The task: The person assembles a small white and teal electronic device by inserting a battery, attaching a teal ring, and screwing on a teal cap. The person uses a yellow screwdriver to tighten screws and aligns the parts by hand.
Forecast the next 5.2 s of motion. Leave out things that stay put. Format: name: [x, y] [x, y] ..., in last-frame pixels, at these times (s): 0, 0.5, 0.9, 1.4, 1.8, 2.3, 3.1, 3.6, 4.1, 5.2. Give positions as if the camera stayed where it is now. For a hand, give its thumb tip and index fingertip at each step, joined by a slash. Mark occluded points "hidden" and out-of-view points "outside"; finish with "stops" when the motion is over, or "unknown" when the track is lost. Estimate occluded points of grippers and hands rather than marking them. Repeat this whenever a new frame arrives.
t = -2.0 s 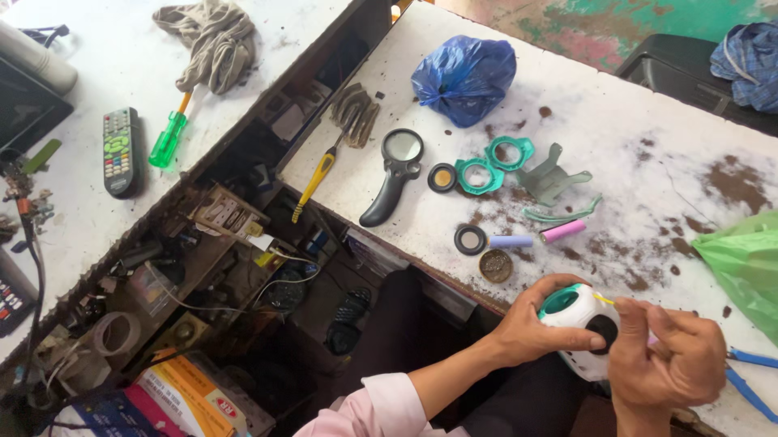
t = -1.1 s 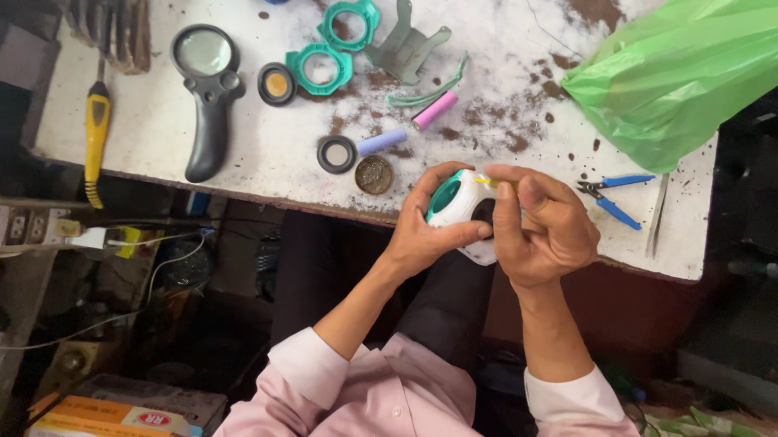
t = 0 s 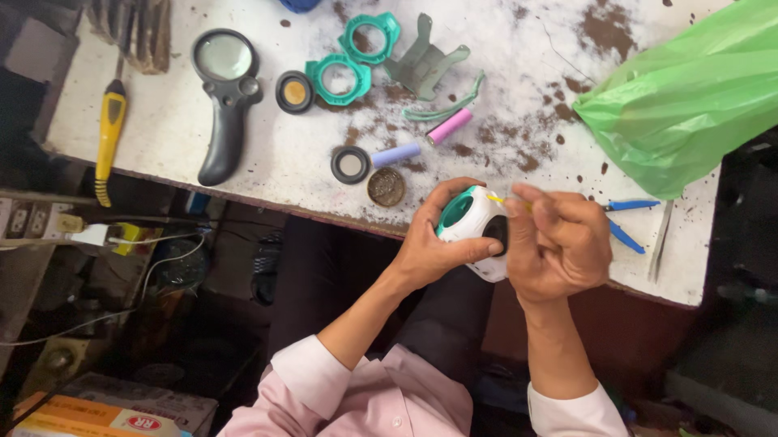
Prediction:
small yellow screwdriver: [503, 203] [517, 207] [525, 212] [534, 203] [537, 198] [528, 199] [513, 206] [515, 209] [508, 210] [517, 214]
right hand: [518, 198]/[538, 206] [521, 208]/[537, 208] [520, 208]/[544, 217] [529, 212]/[547, 222] [542, 202]/[558, 208] [528, 203]/[547, 207] [523, 200]/[548, 220] [526, 202]/[546, 218] [520, 204]/[542, 222] [508, 211]/[538, 220]

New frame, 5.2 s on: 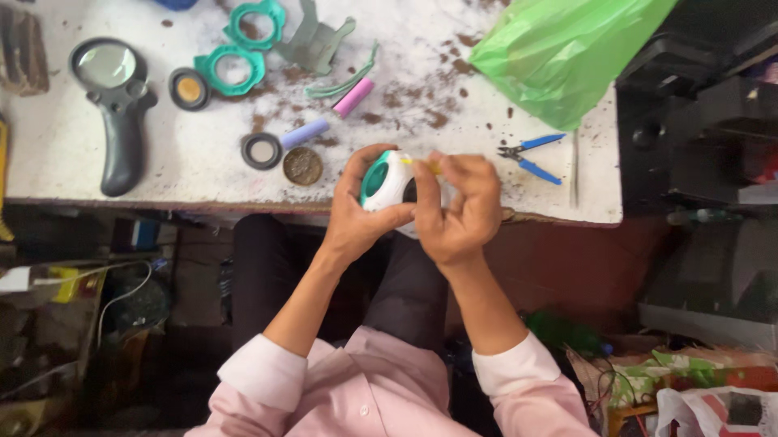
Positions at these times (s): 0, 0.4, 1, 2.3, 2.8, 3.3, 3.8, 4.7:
white and teal speaker body: [394, 187] [402, 182] [389, 154] [403, 158] [401, 166] stops
small yellow screwdriver: [428, 165] [502, 93] [508, 110] [503, 200] [431, 217] [422, 217] [413, 216] [425, 211]
left hand: [419, 211]/[391, 148] [393, 182]/[386, 141] [373, 141]/[382, 108] [389, 141]/[392, 116] [386, 155]/[392, 122] [388, 155]/[392, 122] [389, 154]/[393, 121] [398, 149]/[388, 120]
right hand: [420, 165]/[446, 166] [486, 83]/[483, 75] [486, 105]/[486, 105] [499, 196]/[512, 177] [442, 219]/[453, 208] [425, 224]/[427, 219] [422, 223]/[424, 215] [433, 205]/[453, 213]

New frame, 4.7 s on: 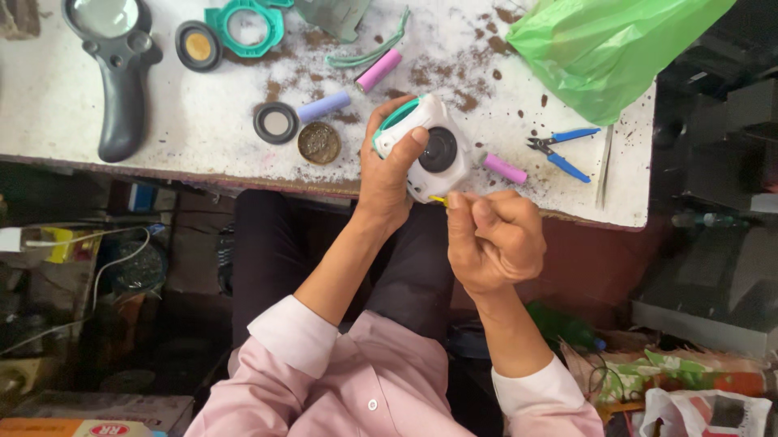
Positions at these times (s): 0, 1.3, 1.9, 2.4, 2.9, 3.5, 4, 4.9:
small yellow screwdriver: [446, 202] [455, 195] [461, 195] [462, 191] [452, 194] [452, 193] [452, 193] [460, 198]

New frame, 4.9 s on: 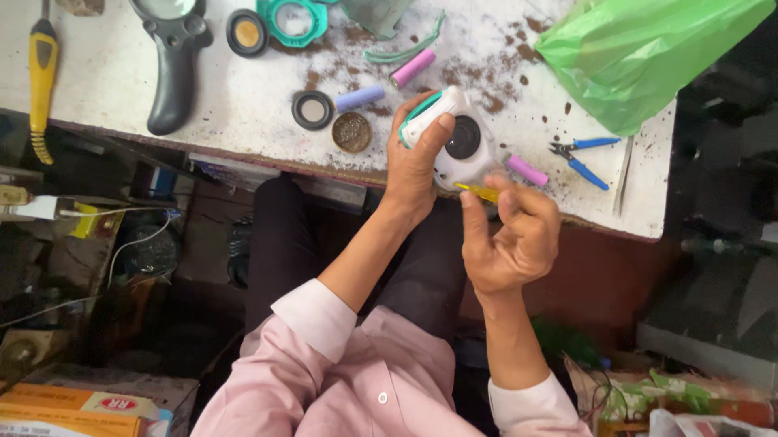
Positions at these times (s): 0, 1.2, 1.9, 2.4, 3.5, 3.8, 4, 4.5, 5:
white and teal speaker body: [450, 137] [441, 132] [305, 160] [394, 165] [455, 158] [456, 158] [453, 157] [450, 157] [436, 160]
small yellow screwdriver: [484, 193] [544, 157] [488, 101] stops
teal plastic ring cap: [293, 19] [293, 19] [295, 19] [407, 23] [457, 149] stops
left hand: [445, 120]/[436, 94] [438, 122]/[424, 82] [345, 194]/[276, 119] [422, 205]/[376, 120] [464, 198]/[440, 115] [468, 199]/[445, 117] [470, 208]/[445, 113] [455, 173]/[466, 116] [447, 186]/[456, 118]
right hand: [479, 191]/[498, 206] [557, 154]/[589, 152] [314, 10]/outside [447, 24]/[459, 17] [458, 188]/[486, 134] [465, 188]/[463, 138] [468, 192]/[482, 116] [488, 181]/[485, 126] [468, 156]/[453, 131]

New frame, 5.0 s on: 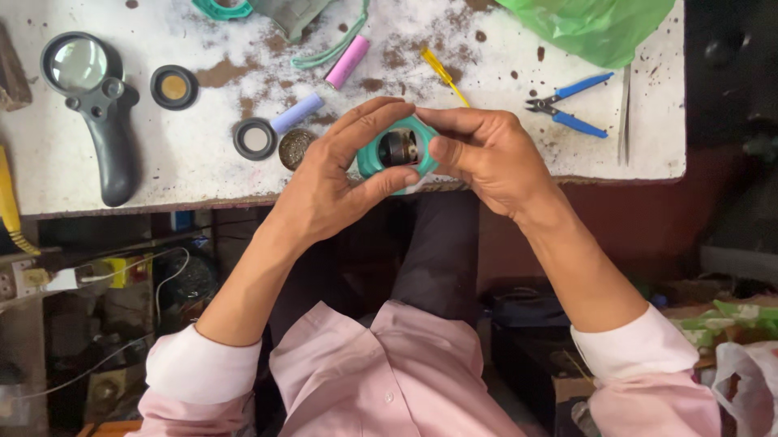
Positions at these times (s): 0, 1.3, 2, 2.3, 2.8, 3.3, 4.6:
white and teal speaker body: [399, 154] [398, 140] [382, 164] [374, 175] [340, 191] [355, 197] [245, 227]
teal plastic ring cap: [399, 148] [404, 141] [334, 167] [315, 186] [267, 222] [285, 225] [222, 291]
teal plastic ring cap: [224, 5] [224, 5] [224, 5] [224, 5] [224, 5] [224, 5] outside
left hand: [413, 184]/[405, 107] [399, 170]/[408, 92] [348, 189]/[350, 99] [332, 200]/[347, 121] [259, 175]/[329, 128] [303, 132]/[357, 131] [220, 253]/[234, 186]
right hand: [434, 140]/[416, 114] [420, 127]/[404, 115] [400, 226]/[415, 98] [372, 228]/[394, 119] [342, 239]/[348, 139] [359, 236]/[351, 161] [219, 13]/outside

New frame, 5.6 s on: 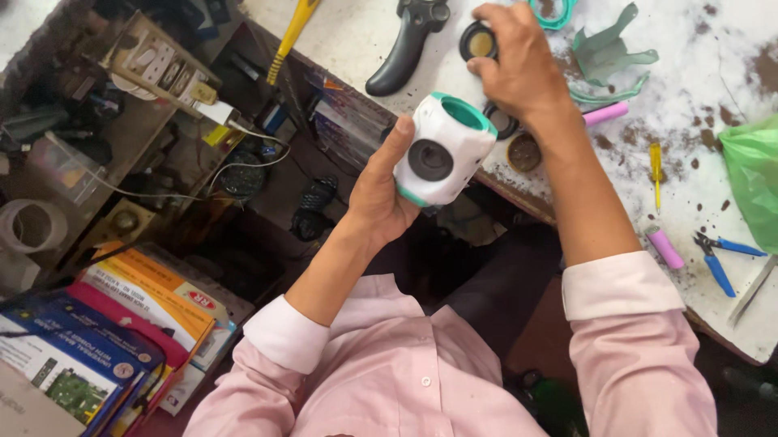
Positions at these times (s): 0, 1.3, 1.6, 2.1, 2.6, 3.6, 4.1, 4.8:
white and teal speaker body: [442, 151] [532, 162] [552, 171] [561, 180] [586, 184] [580, 193] [586, 166] [606, 190]
small yellow screwdriver: [656, 174] [656, 174] [656, 174] [656, 174] [656, 174] [628, 154] [698, 214] [587, 232]
teal plastic ring cap: [412, 195] [548, 211] [553, 230] [549, 236] [571, 238] [577, 207] [597, 162] [613, 187]
black disc with gold center: [480, 44] hidden [557, 257] [556, 261] [566, 259] [632, 184] stops
left hand: [402, 121]/[442, 120] [559, 188]/[523, 130] [572, 215]/[538, 123] [581, 201]/[570, 159] [609, 205]/[598, 168] [586, 159]/[582, 169] [576, 129]/[570, 175] [586, 246]/[656, 154]
right hand: [470, 57]/[475, 16] [551, 224]/[585, 194] [581, 222]/[536, 199] [573, 235]/[545, 210] [581, 237]/[560, 213] [625, 161]/[640, 152] [718, 212]/[727, 214] [578, 243]/[583, 224]

